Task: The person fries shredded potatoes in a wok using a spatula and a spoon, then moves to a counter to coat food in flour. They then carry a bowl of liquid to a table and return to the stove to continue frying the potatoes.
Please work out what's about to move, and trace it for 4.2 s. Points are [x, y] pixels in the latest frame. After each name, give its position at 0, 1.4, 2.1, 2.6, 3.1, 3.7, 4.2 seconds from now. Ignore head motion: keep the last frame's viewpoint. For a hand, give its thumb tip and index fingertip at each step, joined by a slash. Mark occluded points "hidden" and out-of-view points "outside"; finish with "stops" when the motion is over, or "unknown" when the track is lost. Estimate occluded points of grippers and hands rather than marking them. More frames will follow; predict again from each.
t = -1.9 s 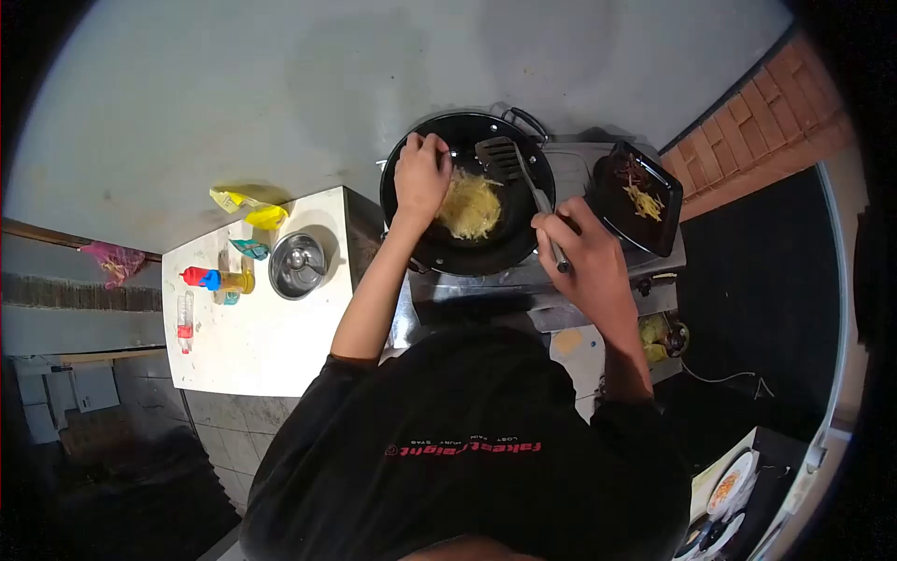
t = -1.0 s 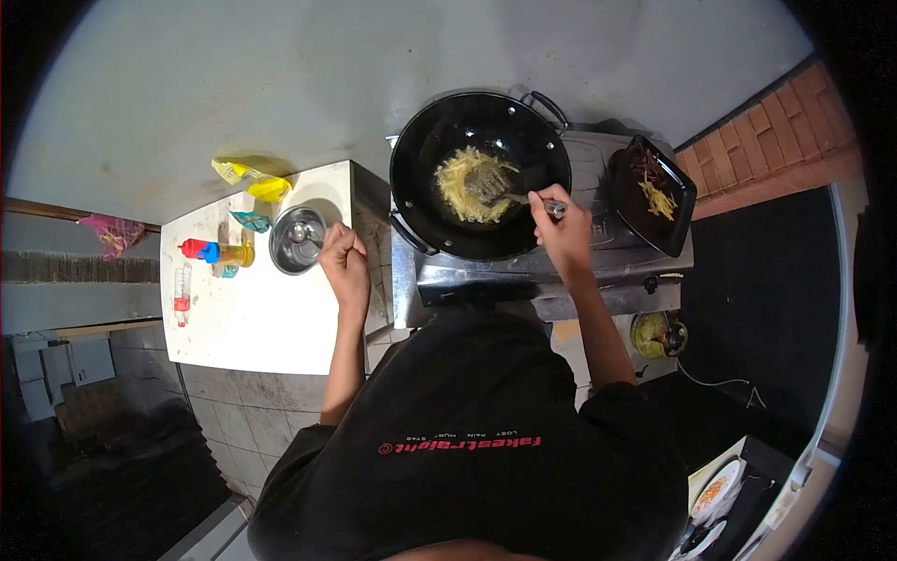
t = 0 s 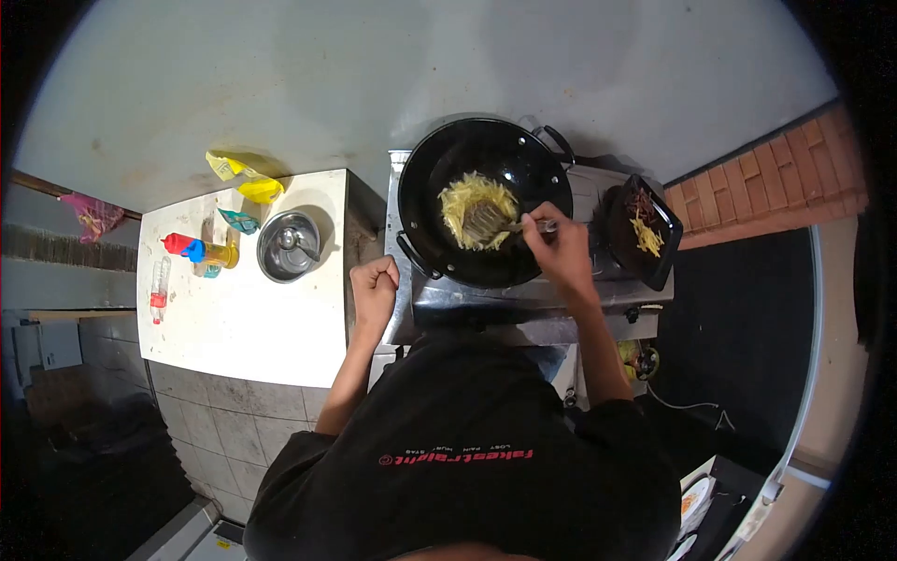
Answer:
slotted metal spatula: [507, 224] [540, 195] [468, 244] [512, 201] [522, 224] [534, 203] [522, 150]
left hand: [382, 279]/[391, 286] [406, 283]/[420, 288] [403, 276]/[414, 281] stops
right hand: [528, 220]/[536, 227] [564, 199]/[569, 198] [478, 292]/[474, 266] [535, 205]/[540, 197] [557, 207]/[562, 220] [563, 203]/[569, 204] [541, 159]/[538, 145]

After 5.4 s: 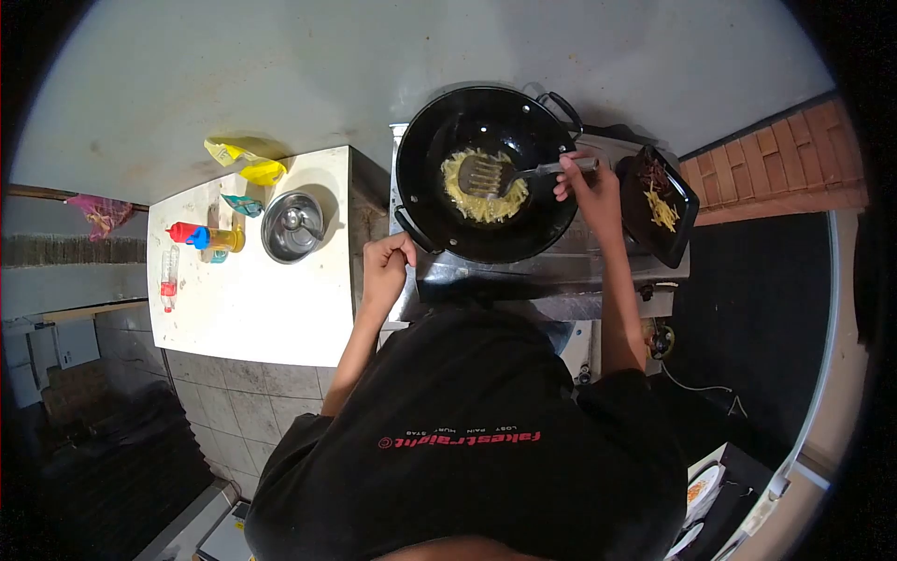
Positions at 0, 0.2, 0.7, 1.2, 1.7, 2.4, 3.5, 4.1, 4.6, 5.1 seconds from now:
slotted metal spatula: [516, 174] [523, 179] [553, 174] [516, 158] [520, 159] [547, 138] [537, 140] [521, 190] [519, 182] [543, 182]
left hand: [396, 257]/[409, 263] [396, 257]/[409, 263] [395, 258]/[409, 262] [396, 258]/[410, 262] [395, 254]/[407, 260] [396, 255]/[407, 260] [394, 257]/[409, 262] [318, 252]/[304, 255] [314, 230]/[317, 226] [263, 229]/[270, 226]
right hand: [565, 160]/[564, 160] [563, 165]/[564, 167] [581, 151]/[588, 153] [556, 142]/[556, 144] [553, 142]/[552, 142] [564, 149]/[568, 133] [565, 180]/[553, 157] [579, 203]/[574, 192] [590, 195]/[582, 185] [612, 219]/[604, 210]

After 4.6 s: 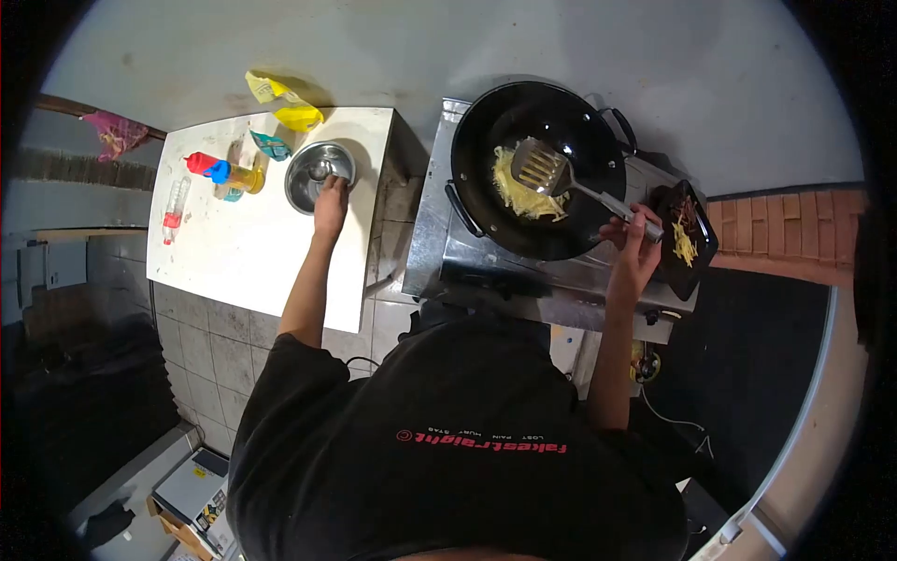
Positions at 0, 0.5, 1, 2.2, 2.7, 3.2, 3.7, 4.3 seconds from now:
slotted metal spatula: [577, 187] [595, 192] [574, 195] [574, 234] [584, 230] [589, 229] [591, 224] [592, 215]
small metal ladle: [327, 171] [319, 181] [314, 176] [310, 169] [484, 114] [558, 145] stops
left hand: [344, 185]/[348, 182] [291, 174]/[299, 172] [300, 168]/[307, 168] [280, 160]/[295, 169] [438, 99]/[454, 118] [540, 117]/[533, 143] [537, 112]/[530, 140] [536, 120]/[527, 139]
right hand: [642, 216]/[635, 205] [650, 243]/[645, 233] [630, 250]/[622, 243] [568, 300]/[570, 292] [574, 295]/[577, 285] [574, 292]/[579, 283] [577, 288]/[580, 278] [579, 283]/[582, 274]

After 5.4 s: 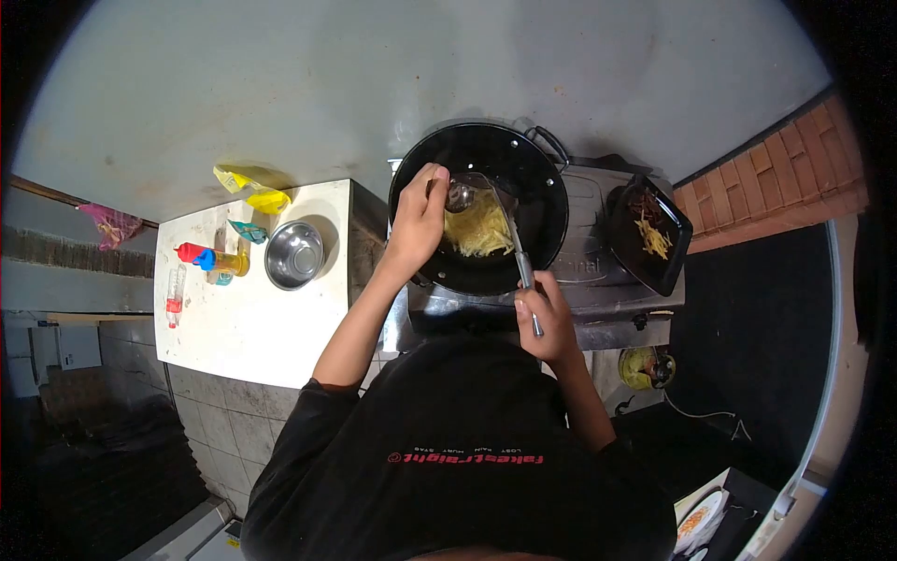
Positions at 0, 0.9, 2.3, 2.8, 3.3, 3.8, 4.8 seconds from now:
left hand: [445, 171]/[441, 186] [425, 149]/[431, 171] [424, 145]/[429, 168] [428, 141]/[431, 167] [428, 141]/[436, 167] [429, 144]/[423, 171] [425, 143]/[428, 171]

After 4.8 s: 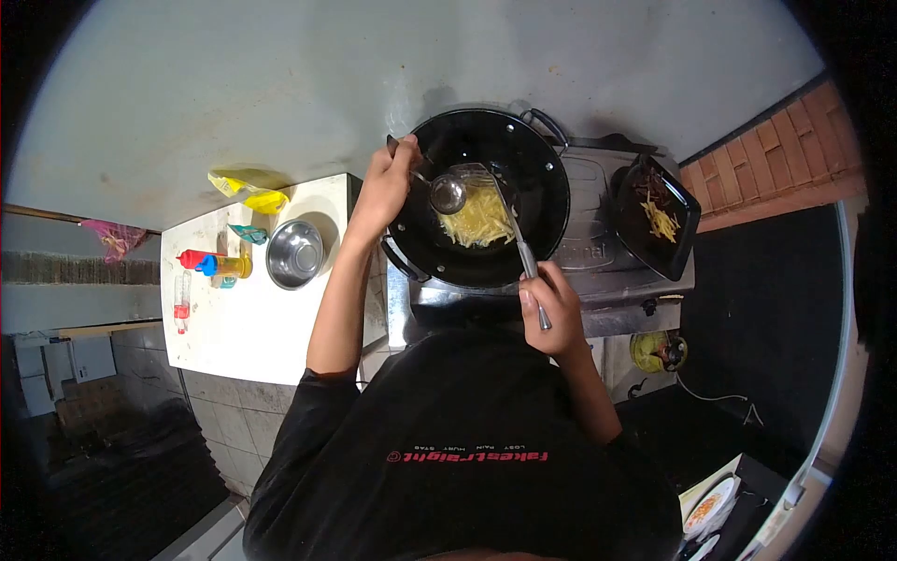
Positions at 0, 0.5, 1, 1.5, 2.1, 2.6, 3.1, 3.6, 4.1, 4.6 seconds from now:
slotted metal spatula: [514, 227] [510, 232] [508, 230] [511, 227] [512, 229] [506, 237] [513, 232] [528, 212] [532, 220] [527, 235]
small metal ladle: [428, 182] [426, 181] [434, 186] [427, 185] [429, 189] [430, 187] [428, 190] [401, 173] [388, 169] [390, 164]
left hand: [411, 135]/[417, 165] [412, 138]/[413, 168] [433, 147]/[424, 175] [422, 150]/[417, 175] [418, 148]/[416, 177] [412, 139]/[417, 170] [422, 144]/[419, 173] [388, 148]/[392, 174] [364, 153]/[373, 181] [350, 160]/[366, 186]
right hand: [523, 293]/[522, 288] [518, 296]/[520, 291] [516, 296]/[516, 291] [521, 294]/[521, 289] [522, 296]/[522, 291] [516, 304]/[516, 297] [521, 303]/[521, 296] [578, 256]/[565, 271] [545, 288]/[543, 286] [533, 308]/[530, 295]

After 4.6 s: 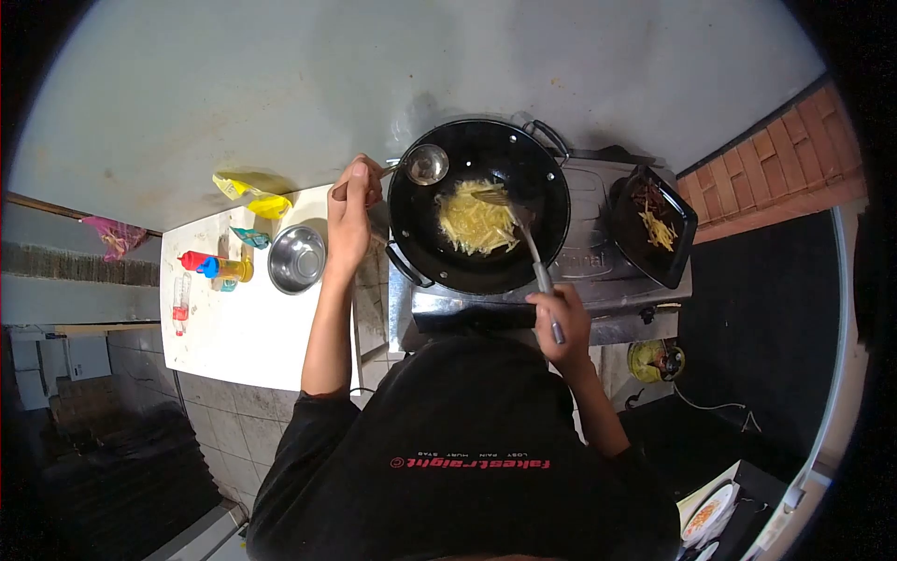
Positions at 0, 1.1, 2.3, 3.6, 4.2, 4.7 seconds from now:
slotted metal spatula: [530, 241] [550, 190] [536, 185] [537, 201] [527, 162] [515, 186]
small metal ladle: [399, 168] [417, 182] [391, 191] [406, 197] [409, 191] [405, 181]
left hand: [362, 163]/[376, 190] [411, 211]/[407, 215] [385, 208]/[385, 219] [403, 245]/[397, 248] [402, 229]/[400, 235] [397, 215]/[394, 225]
right hand: [535, 312]/[532, 300] [543, 183]/[563, 177] [532, 174]/[549, 162] [546, 186]/[557, 188] [536, 154]/[536, 148] [518, 180]/[522, 178]

